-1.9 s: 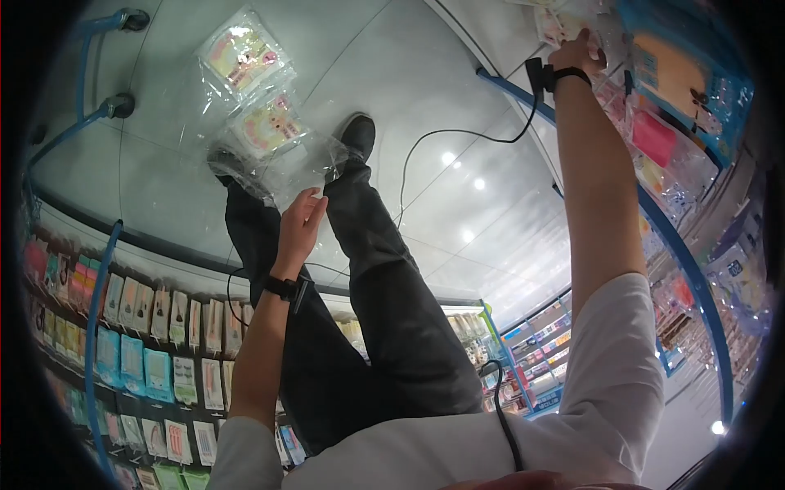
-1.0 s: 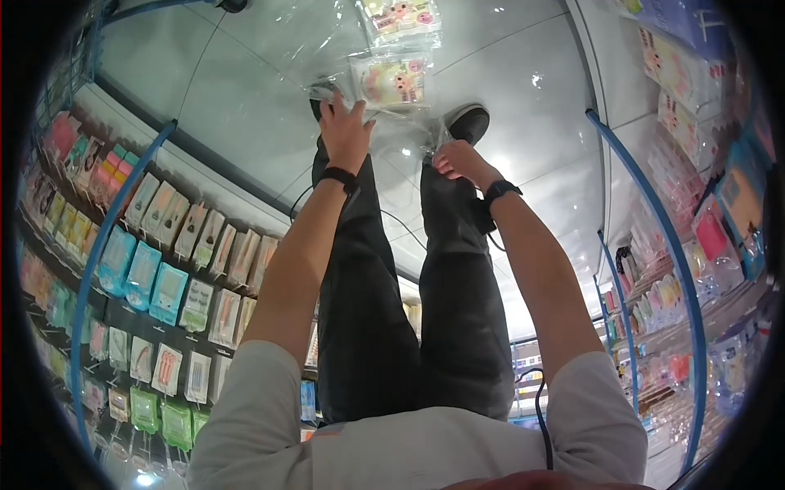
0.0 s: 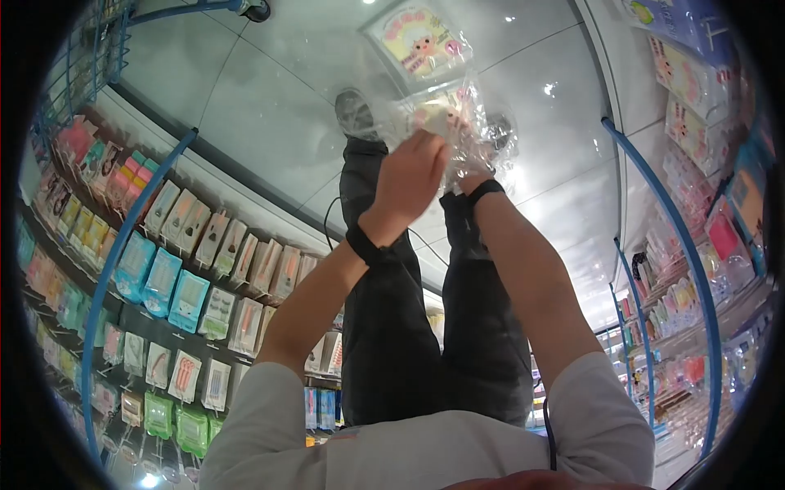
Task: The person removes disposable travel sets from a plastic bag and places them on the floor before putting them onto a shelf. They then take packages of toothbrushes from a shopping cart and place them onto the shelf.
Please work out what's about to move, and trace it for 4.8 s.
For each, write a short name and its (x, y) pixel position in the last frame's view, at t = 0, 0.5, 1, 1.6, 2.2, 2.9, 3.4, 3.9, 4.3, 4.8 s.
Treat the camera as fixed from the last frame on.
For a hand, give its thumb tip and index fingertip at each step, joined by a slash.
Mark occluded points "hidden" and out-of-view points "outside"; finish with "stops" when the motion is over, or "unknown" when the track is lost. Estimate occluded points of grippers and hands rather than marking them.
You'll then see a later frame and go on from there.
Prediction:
clear plastic bag: (423, 104) (427, 130) (446, 159) (483, 187) (452, 178) (429, 212) (426, 220) (404, 213) (365, 168) (372, 26)
yellow cartoon travel set pack: (435, 116) (414, 151) (442, 138) (470, 154) (438, 141) (381, 181) (398, 202) (446, 233) (547, 172) (562, 158)
yellow cartoon travel set pack: (420, 43) (402, 72) (455, 93) (489, 133) hidden hidden (401, 147) (490, 184) (591, 171) (618, 183)
left hand: (445, 150)/(440, 148) (456, 189)/(454, 182) (469, 259)/(469, 251) (479, 274)/(485, 264) (480, 287)/(478, 281) (468, 331)/(467, 313) (349, 140)/(340, 120) (292, 161)/(307, 156) (223, 164)/(230, 155) (306, 123)/(282, 102)
right hand: (459, 131)/(453, 117) (435, 151)/(429, 142) (463, 118)/(481, 117) (474, 166)/(500, 163) (458, 157)/(488, 150) (397, 199)/(406, 167) (441, 203)/(437, 171) (491, 225)/(484, 207) (574, 194)/(557, 178) (591, 192)/(580, 175)

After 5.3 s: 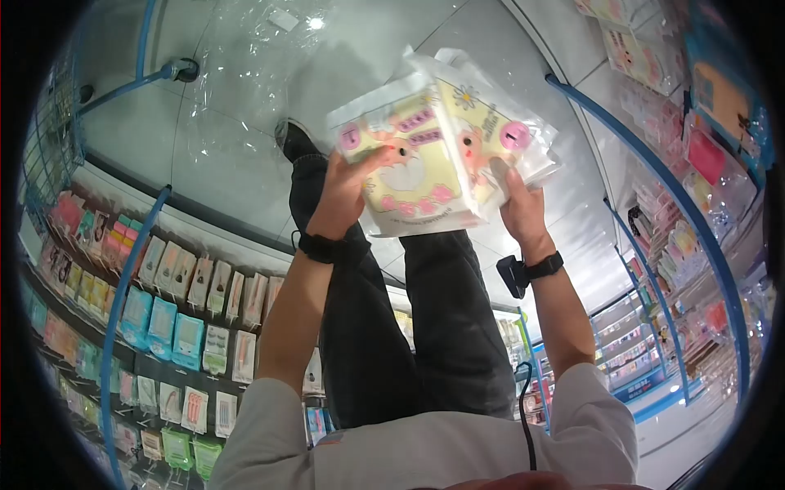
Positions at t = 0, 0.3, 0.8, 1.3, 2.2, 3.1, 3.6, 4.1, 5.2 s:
yellow cartoon travel set pack: (509, 104) (530, 143) (500, 117) (472, 153) (520, 90) (615, 83) (631, 72) (634, 60) (634, 60)
yellow cartoon travel set pack: (399, 165) (381, 151) (425, 155) (431, 167) (434, 167) (431, 176) (432, 173) (428, 168) (442, 147)
yellow cartoon travel set pack: (478, 137) (442, 110) (445, 109) (473, 90) (456, 128) (446, 130) (446, 128) (439, 117) (448, 82)
left hand: (386, 151)/(392, 128) (369, 139)/(368, 120) (424, 137)/(427, 127) (457, 151)/(454, 135) (427, 153)/(419, 142) (426, 174)/(419, 162) (427, 174)/(418, 162) (427, 167)/(414, 155) (415, 138)/(414, 123)
right hand: (501, 172)/(494, 149) (545, 168)/(541, 143) (516, 184)/(510, 148) (522, 145)/(555, 116) (588, 137)/(583, 133) (655, 122)/(657, 120) (660, 105)/(663, 104) (637, 107)/(659, 114) (496, 136)/(501, 118)

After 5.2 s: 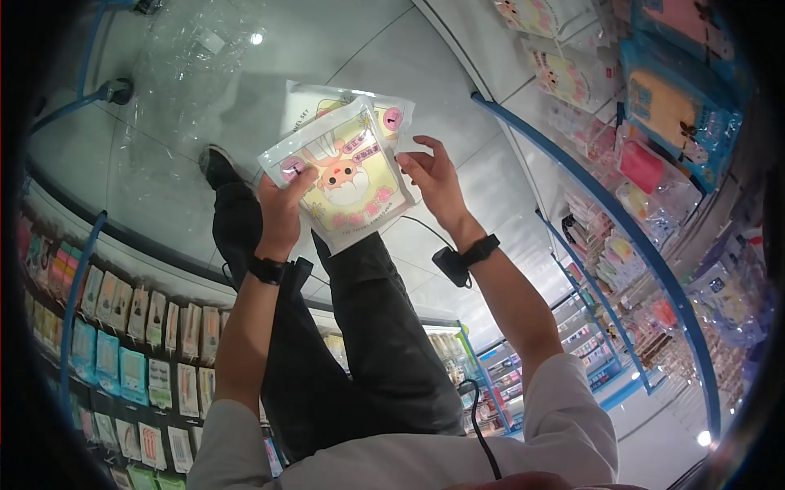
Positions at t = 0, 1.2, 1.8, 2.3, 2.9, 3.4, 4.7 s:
yellow cartoon travel set pack: (343, 178) (346, 156) (513, 104) (535, 105) (557, 93) (559, 76) (559, 76)
yellow cartoon travel set pack: (350, 110) (296, 180) (342, 175) (344, 181) (353, 188) (347, 183) (334, 149)
left hand: (313, 171)/(315, 155) (300, 173)/(298, 161) (313, 183)/(308, 176) (319, 189)/(311, 182) (332, 195)/(323, 188) (330, 193)/(317, 187) (263, 166)/(272, 159)
right hand: (399, 163)/(408, 144) (395, 209)/(392, 204) (551, 133)/(553, 134) (582, 131)/(586, 131) (578, 134)/(584, 143) (548, 136)/(555, 134) (390, 157)/(386, 149)

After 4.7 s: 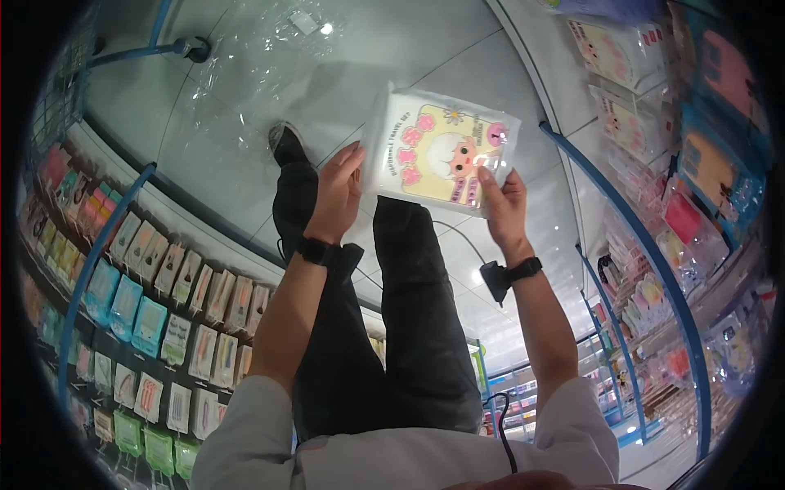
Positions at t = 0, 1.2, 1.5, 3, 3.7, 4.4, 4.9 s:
clear plastic bag: (258, 61) (258, 61) (258, 61) (258, 61) (258, 61) (300, 102) (176, 250)
yellow cartoon travel set pack: (442, 153) (543, 109) (605, 70) (603, 60) (617, 60) stops
left hand: (366, 153)/(372, 148) (358, 187)/(351, 162) (357, 200)/(353, 179) (353, 200)/(348, 182) (263, 110)/(218, 88) (244, 193)/(244, 190) (141, 408)/(82, 364)
right hand: (483, 171)/(479, 163) (586, 128)/(588, 121) (629, 110)/(633, 100) (640, 82)/(642, 86) (540, 85)/(546, 69) (336, 177)/(339, 141) (147, 353)/(139, 346)

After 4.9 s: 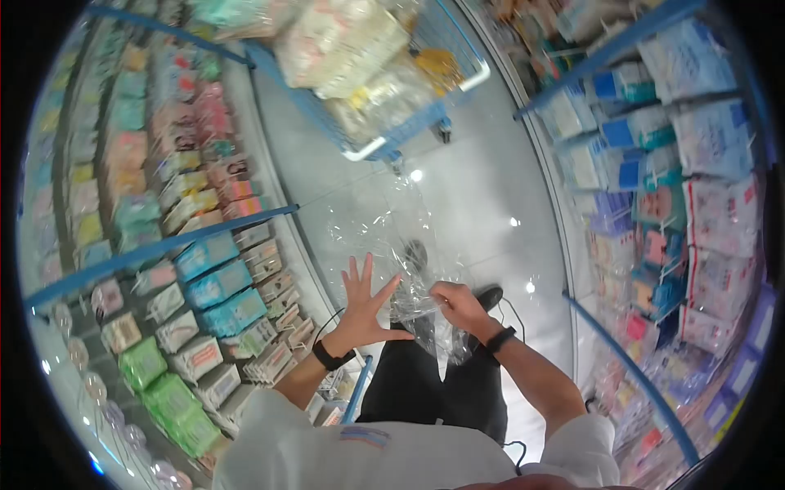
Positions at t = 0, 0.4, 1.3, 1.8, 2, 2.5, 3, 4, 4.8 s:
clear plastic bag: (405, 276) (438, 326) (418, 252) (402, 118) (377, 99) (345, 10) (310, 21) (127, 196) (138, 163)
left hand: (409, 324)/(398, 279) (398, 328)/(393, 292) (387, 335)/(289, 204) (412, 136)/(370, 39) (363, 92)/(328, 47) outside unknown
right hand: (434, 300)/(431, 296) (410, 376)/(403, 332) (442, 264)/(411, 233) (485, 40)/outside outside outside (317, 6)/outside (114, 239)/(45, 191) (142, 149)/(93, 158)

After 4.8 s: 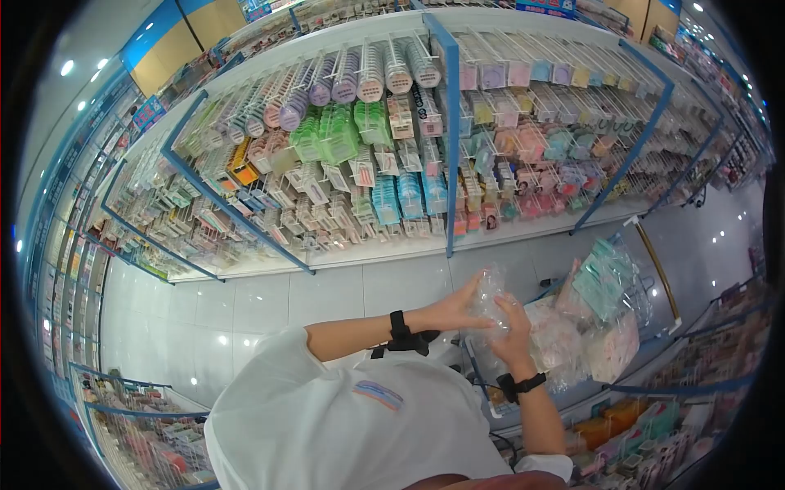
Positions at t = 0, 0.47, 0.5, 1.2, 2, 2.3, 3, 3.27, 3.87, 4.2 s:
clear plastic bag: (491, 300) (515, 376) (515, 376) (502, 370) stops
left hand: (490, 322)/(489, 274) (445, 302)/(446, 285) (442, 303)/(442, 287) (456, 320)/(457, 307) (479, 335)/(482, 322) (477, 341)/(480, 328) (493, 359)/(499, 344) (495, 357)/(502, 343) (490, 358)/(497, 345) (481, 346)/(487, 334)
right hand: (488, 325)/(498, 300) (512, 390)/(531, 372) (512, 392)/(535, 374) (517, 412)/(526, 407) (438, 468)/(465, 457) (440, 467)/(463, 463) (433, 466)/(430, 466) (444, 468)/(440, 467) (462, 470)/(461, 470) (458, 466)/(453, 460)

